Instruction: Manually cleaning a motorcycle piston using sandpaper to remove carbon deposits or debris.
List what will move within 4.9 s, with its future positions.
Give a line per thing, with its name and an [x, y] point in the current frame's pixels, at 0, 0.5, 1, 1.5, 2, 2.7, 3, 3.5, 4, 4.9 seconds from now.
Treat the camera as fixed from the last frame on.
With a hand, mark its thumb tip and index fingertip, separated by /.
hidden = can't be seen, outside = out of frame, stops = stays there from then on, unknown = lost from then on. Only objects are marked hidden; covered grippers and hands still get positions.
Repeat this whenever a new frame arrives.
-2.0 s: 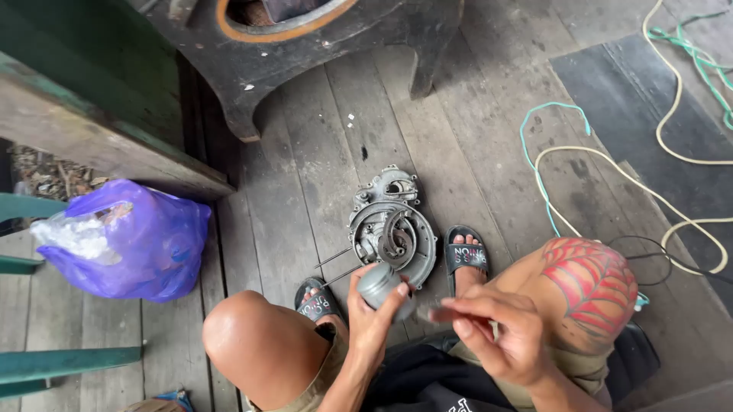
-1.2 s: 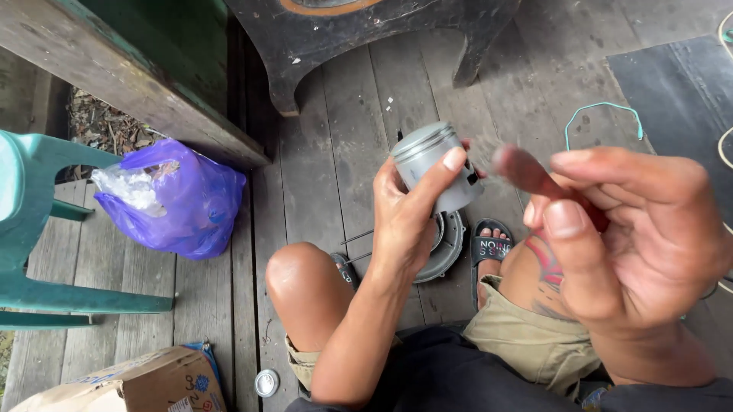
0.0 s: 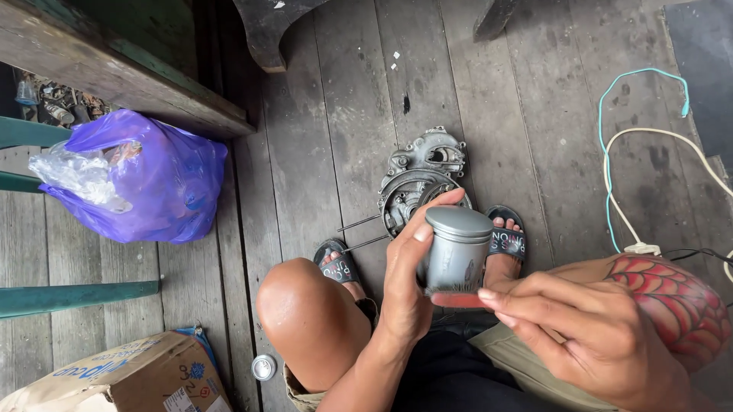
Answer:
gray metal piston: [456, 252] [464, 260] [467, 255] [473, 252] [442, 263] [467, 259] [469, 266] [469, 255] [469, 251] [460, 249]
small red-handled wire brush: [470, 301] [490, 289] [524, 265] [508, 272] [543, 271] [546, 287] [534, 297] [538, 279] [546, 268] [527, 276]
left hand: [427, 233]/[463, 197] [445, 244]/[471, 209] [496, 290]/[473, 200] [492, 277]/[469, 201] [463, 300]/[445, 201] [496, 280]/[452, 193] [486, 276]/[476, 223] [474, 264]/[484, 219] [472, 256]/[488, 214] [470, 253]/[476, 211]
right hand: [507, 320]/[491, 305] [528, 306]/[518, 298] [554, 281]/[546, 259] [534, 286]/[531, 270] [564, 288]/[563, 268] [568, 304]/[571, 287] [563, 319]/[554, 299] [555, 299]/[554, 282] [566, 287]/[565, 267] [542, 299]/[540, 282]

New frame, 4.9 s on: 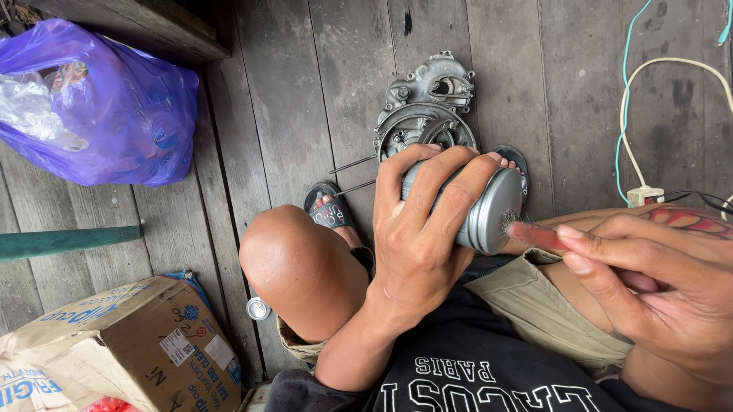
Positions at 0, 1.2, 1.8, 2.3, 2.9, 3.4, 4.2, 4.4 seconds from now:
gray metal piston: [472, 206] [468, 201] [482, 207] [480, 211] [502, 226] [512, 244] [486, 214] [478, 211]
small red-handled wire brush: [545, 237] [545, 228] [549, 219] [545, 224] [549, 218] [538, 221] [537, 217] [543, 211]
left hand: [482, 211]/[496, 160] [478, 216]/[485, 151] [489, 227]/[509, 163] [490, 232]/[477, 160] [504, 253]/[518, 176] [511, 264]/[533, 195] [511, 229]/[498, 167] [507, 228]/[485, 164]
right hand: [561, 262]/[562, 243] [566, 251]/[559, 230] [564, 236]/[566, 220] [568, 244]/[569, 231] [569, 240]/[568, 224] [564, 238]/[560, 231] [563, 234]/[559, 224] [566, 232]/[562, 216]

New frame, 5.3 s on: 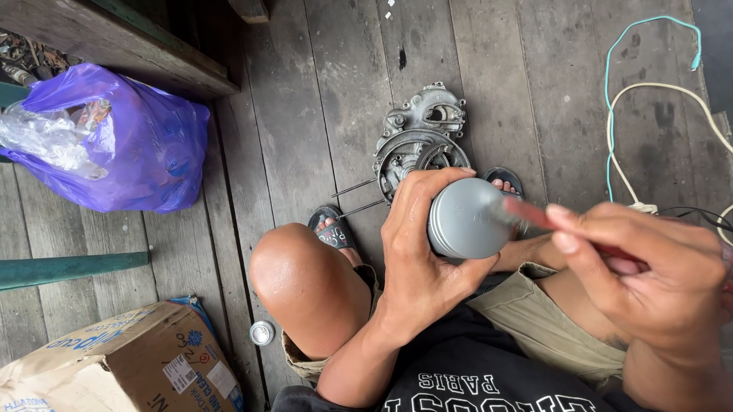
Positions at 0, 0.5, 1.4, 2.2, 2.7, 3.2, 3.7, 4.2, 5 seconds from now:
gray metal piston: [470, 220] [469, 221] [463, 222] [467, 219] [465, 219] [491, 234] [474, 220] [469, 217] [492, 230]
small red-handled wire brush: [537, 216] [540, 216] [523, 237] [530, 225] [522, 234] [523, 218] [512, 224] [511, 219] [509, 212]
left hand: [492, 241]/[468, 177] [493, 243]/[469, 176] [492, 240]/[470, 177] [494, 235]/[471, 174] [491, 240]/[471, 176] [497, 250]/[504, 190] [493, 232]/[481, 177] [484, 249]/[479, 179] [513, 252]/[506, 192]
right hand: [562, 234]/[559, 214] [563, 238]/[563, 214] [546, 254]/[539, 237] [549, 244]/[546, 227] [544, 252]/[540, 242] [548, 238]/[539, 223] [539, 245]/[529, 224] [538, 240]/[529, 216] [541, 236]/[531, 212]

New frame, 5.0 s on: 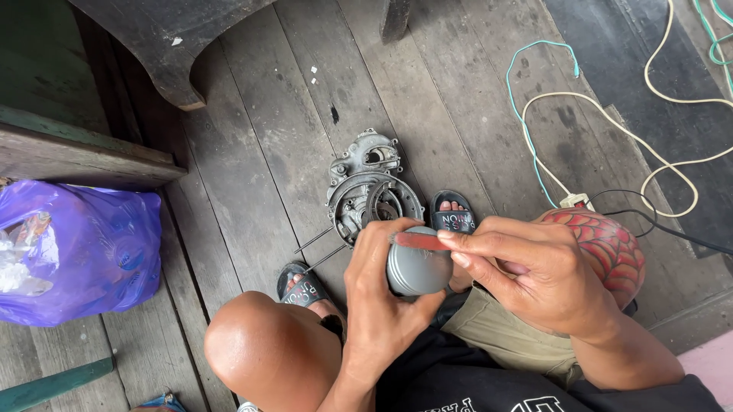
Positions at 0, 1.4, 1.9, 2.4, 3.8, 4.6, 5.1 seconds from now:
gray metal piston: [418, 262] [399, 254] [413, 261] [389, 257] [401, 254] stops
left hand: [442, 277]/[420, 226] [418, 273]/[396, 218] [429, 271]/[411, 224] [413, 270]/[386, 220] [424, 273]/[397, 219] [420, 281]/[400, 223] [418, 281]/[401, 221]
right hand: [460, 258]/[445, 240] [459, 265]/[447, 245] [459, 267]/[444, 247] [459, 267]/[444, 247] [464, 271]/[454, 256] stops

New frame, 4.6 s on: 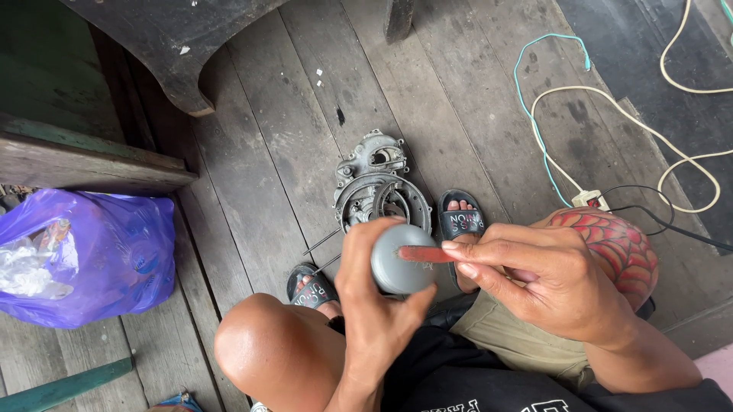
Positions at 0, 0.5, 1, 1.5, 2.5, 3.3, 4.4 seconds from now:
small red-handled wire brush: [433, 254] [432, 253] [434, 250] [439, 232] [436, 257] [435, 263] [437, 245]
right hand: [468, 271]/[454, 256] [465, 270]/[455, 256] [465, 266]/[448, 245] [474, 248]/[456, 231] [468, 271]/[457, 259] [468, 275]/[468, 273] [469, 260]/[448, 241]

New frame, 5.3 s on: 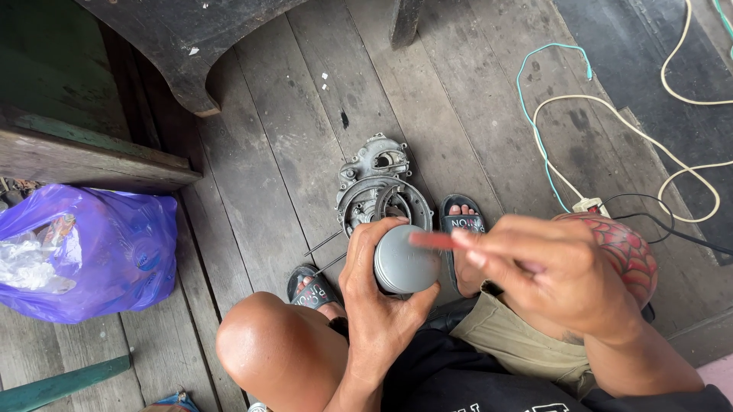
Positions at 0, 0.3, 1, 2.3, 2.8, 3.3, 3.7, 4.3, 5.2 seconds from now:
small red-handled wire brush: [442, 241] [439, 255] [443, 259] [434, 256] [441, 253] [440, 249] [440, 254] [435, 260] [442, 276]
left hand: [428, 276]/[406, 224] [434, 270]/[408, 223] [440, 267]/[419, 227] [434, 275]/[418, 225] [426, 272]/[405, 225] [429, 274]/[409, 225] [427, 278]/[407, 226] [439, 279]/[420, 229] [441, 275]/[411, 227]
right hand: [473, 258]/[456, 238] [472, 273]/[459, 257] [475, 273]/[466, 266] [467, 274]/[453, 256] [470, 269]/[456, 251] [472, 264]/[457, 248] [472, 269]/[457, 251] [470, 278]/[457, 261] [475, 288]/[458, 275]

